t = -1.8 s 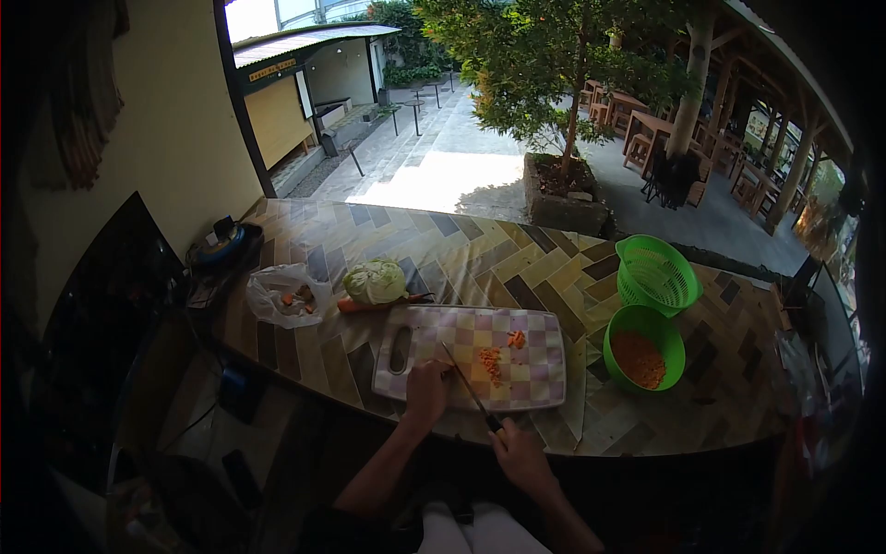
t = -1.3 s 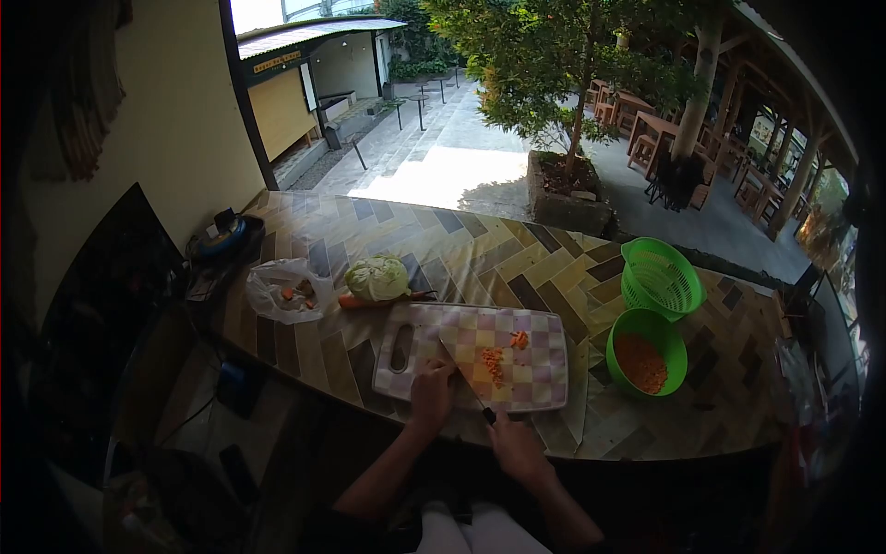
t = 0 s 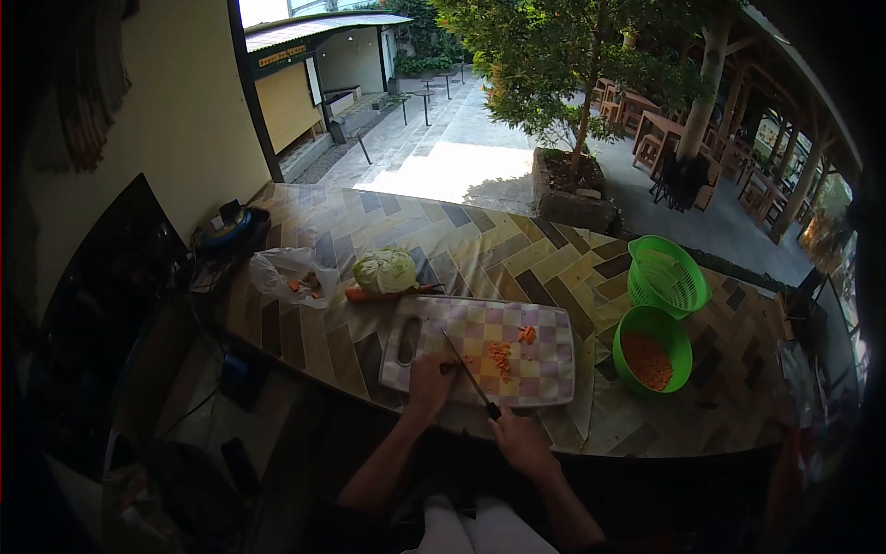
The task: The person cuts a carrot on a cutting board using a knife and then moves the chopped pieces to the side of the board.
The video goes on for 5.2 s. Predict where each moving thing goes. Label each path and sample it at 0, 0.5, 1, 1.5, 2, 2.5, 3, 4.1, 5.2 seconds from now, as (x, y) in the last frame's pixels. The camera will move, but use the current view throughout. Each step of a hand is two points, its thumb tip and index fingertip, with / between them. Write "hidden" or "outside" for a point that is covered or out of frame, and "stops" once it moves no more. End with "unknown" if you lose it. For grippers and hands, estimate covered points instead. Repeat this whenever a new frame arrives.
black-handled kitchen knife: (473, 379) (469, 378) (469, 374) (465, 376) (505, 378) (512, 376) (511, 395) (527, 405) (551, 381)
bunch of carrot strips: (461, 366) (458, 364) (456, 366) (458, 363) (488, 365) (492, 361) hidden hidden hidden
left hand: (455, 370)/(454, 360) (453, 370)/(452, 363) (450, 372)/(449, 365) (451, 373)/(449, 364) (484, 364)/(484, 360) (489, 363)/(488, 356) (496, 356)/(493, 354) (502, 346)/(501, 349) (516, 331)/(518, 324)
right hand: (490, 421)/(500, 416) (487, 420)/(498, 420) (484, 414)/(494, 414) (484, 416)/(495, 416) (513, 420)/(520, 427) (521, 424)/(520, 434) (527, 434)/(537, 425) (542, 445)/(553, 436) (558, 427)/(563, 435)

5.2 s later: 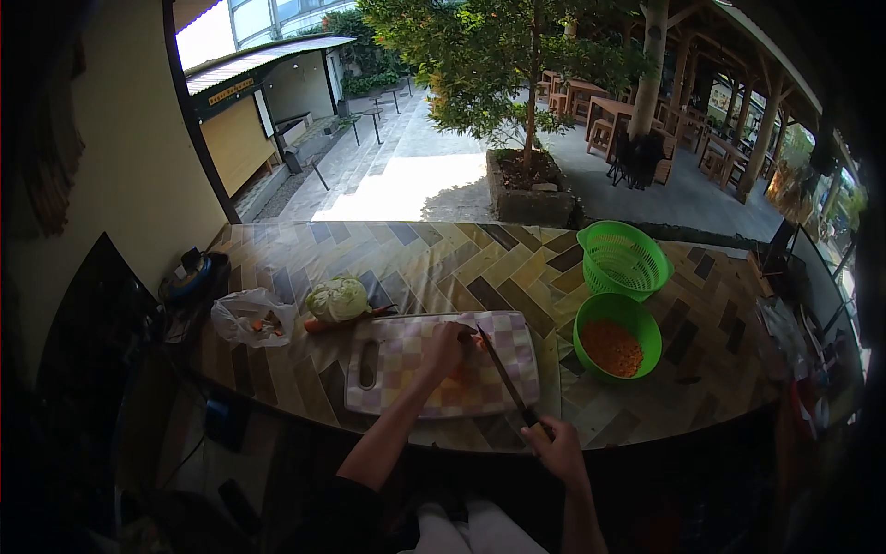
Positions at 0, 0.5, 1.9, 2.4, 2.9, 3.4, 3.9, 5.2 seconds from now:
black-handled kitchen knife: (509, 385) (506, 385) (445, 402) (442, 402) (438, 405) (439, 399) (437, 403) (449, 393)
bunch of carrot strips: (476, 341) (474, 341) (426, 383) (422, 383) (422, 385) (425, 387) (424, 387) (428, 380)
left hand: (471, 341)/(473, 333) (479, 335)/(477, 331) (424, 384)/(420, 378) (423, 388)/(423, 382) (422, 392)/(422, 384) (421, 390)/(421, 383) (424, 390)/(418, 383) (424, 382)/(421, 376)
right hand: (523, 430)/(532, 436) (520, 433)/(529, 439) (462, 442)/(473, 445) (460, 442)/(472, 444) (454, 445)/(464, 445) (457, 438)/(469, 444) (449, 437)/(462, 440) (467, 434)/(474, 441)

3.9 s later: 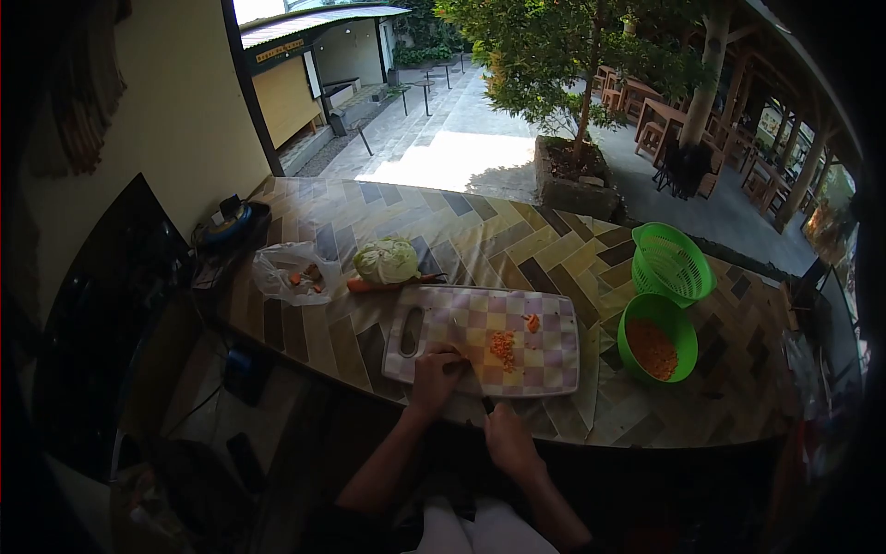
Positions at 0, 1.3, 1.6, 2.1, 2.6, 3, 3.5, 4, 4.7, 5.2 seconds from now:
black-handled kitchen knife: (479, 379) (494, 370) (492, 371) (507, 366) (510, 367) (513, 367) (509, 367) (512, 370) (513, 377) (494, 385)
left hand: (468, 364)/(462, 356) (469, 356)/(467, 350) (474, 355)/(470, 345) (465, 355)/(470, 345) (463, 352)/(470, 345) (471, 349)/(474, 341) (464, 351)/(474, 350) (470, 353)/(476, 351) (473, 361)/(481, 358) (469, 371)/(472, 363)
right hand: (486, 415)/(497, 420) (506, 415)/(510, 423) (506, 418)/(510, 427) (520, 417)/(520, 424) (523, 420)/(522, 423) (526, 420)/(525, 425) (522, 417)/(523, 420) (526, 422)/(525, 428) (525, 430)/(527, 437) (505, 430)/(514, 433)

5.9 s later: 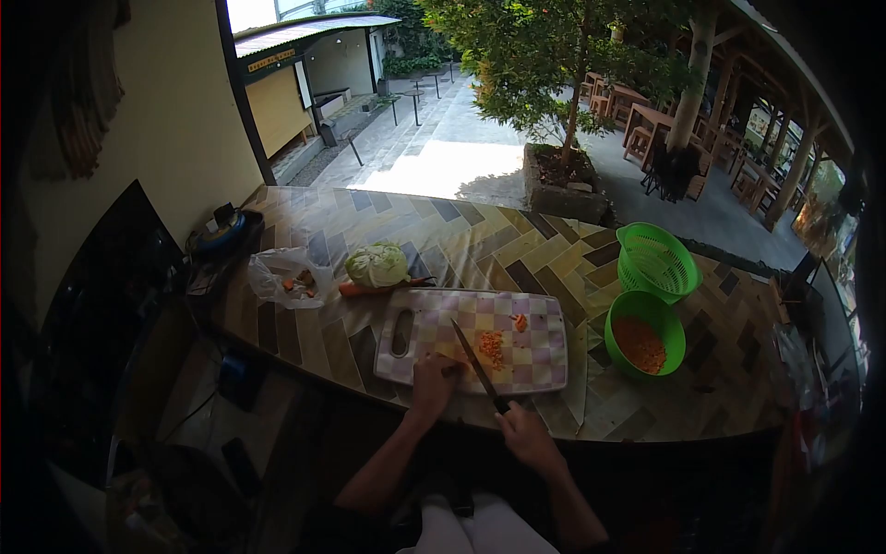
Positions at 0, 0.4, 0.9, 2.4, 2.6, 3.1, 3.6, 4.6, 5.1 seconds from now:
black-handled kitchen knife: (482, 373) (473, 379) (470, 375) (499, 384) (501, 384) (556, 354) (554, 352) (485, 371) (478, 375)
bunch of carrot strips: hidden hidden hidden hidden hidden hidden (512, 319) (447, 348) (449, 356)
left hand: (459, 370)/(461, 363) (458, 370)/(458, 363) (458, 368)/(457, 363) (492, 355)/(480, 316) (489, 330)/(486, 318) (510, 327)/(520, 319) (516, 327)/(519, 324) (442, 363)/(442, 360) (448, 363)/(449, 361)
right hand: (498, 414)/(506, 423) (487, 418)/(497, 421) (485, 417)/(494, 422) (514, 421)/(527, 414) (518, 421)/(528, 413) (554, 401)/(555, 413) (556, 399)/(557, 411) (502, 413)/(511, 419) (494, 418)/(505, 423)

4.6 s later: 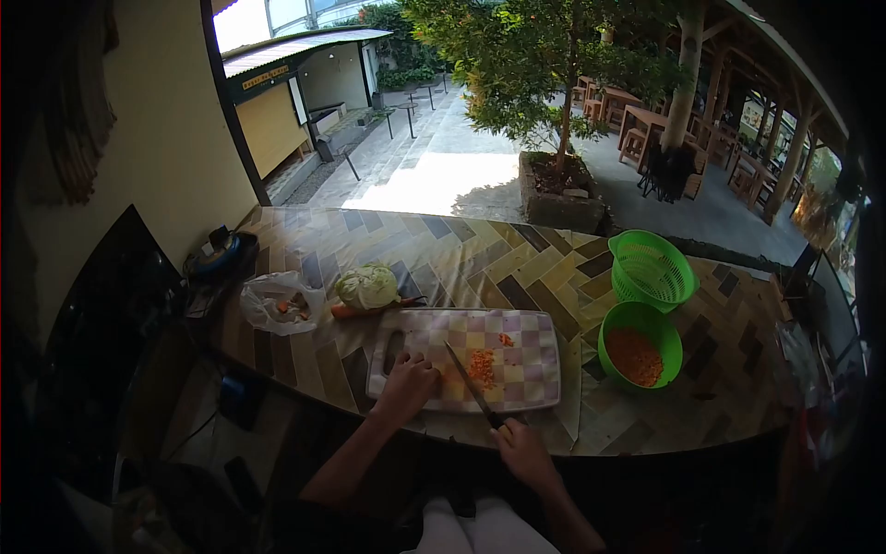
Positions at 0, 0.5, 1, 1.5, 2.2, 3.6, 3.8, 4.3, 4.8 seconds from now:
black-handled kitchen knife: (475, 391) (467, 395) (463, 401) (458, 393) (454, 390) stops
right hand: (493, 432)/(503, 437) (484, 438)/(496, 442) (478, 440)/(490, 442) (472, 436)/(485, 439) (470, 430)/(481, 436) (466, 431)/(477, 434) stops

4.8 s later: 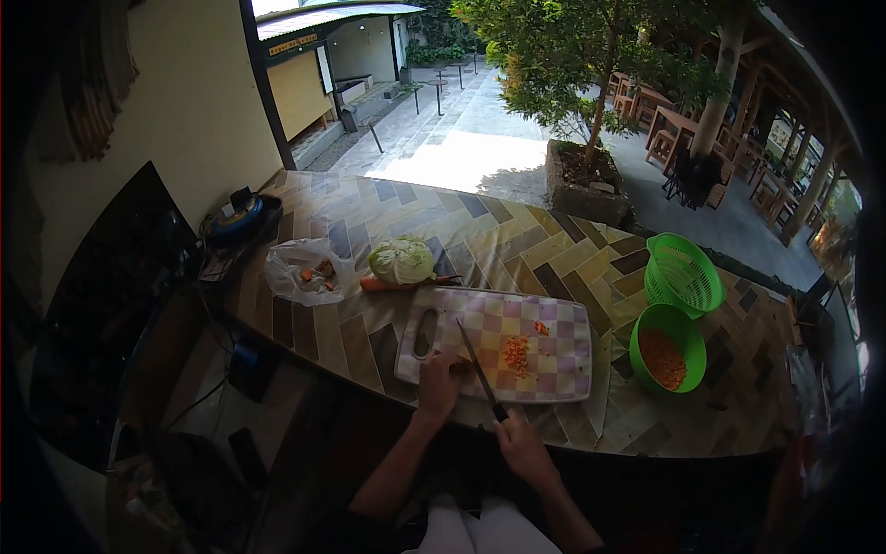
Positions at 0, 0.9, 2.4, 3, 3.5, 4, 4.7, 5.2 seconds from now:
black-handled kitchen knife: (483, 378) (515, 374) (575, 371) (570, 370) (548, 368) (504, 391) (497, 390) (496, 381)
bunch of carrot strips: (471, 366) (499, 359) hidden hidden hidden hidden hidden hidden
bunch of carrot strips: (541, 328) (541, 328) (540, 326) (537, 326) (497, 336) (478, 356) stops
left hand: (463, 369)/(467, 363) (494, 359)/(493, 354) (537, 325)/(543, 321) (539, 335)/(537, 329) (493, 343)/(493, 335) (468, 361)/(474, 351) stops
right hand: (496, 422)/(505, 428) (522, 420)/(534, 422) (568, 424)/(568, 434) (565, 425)/(566, 436) (548, 421)/(552, 429) (509, 428)/(519, 427) (501, 425)/(513, 424) (502, 424)/(512, 427)

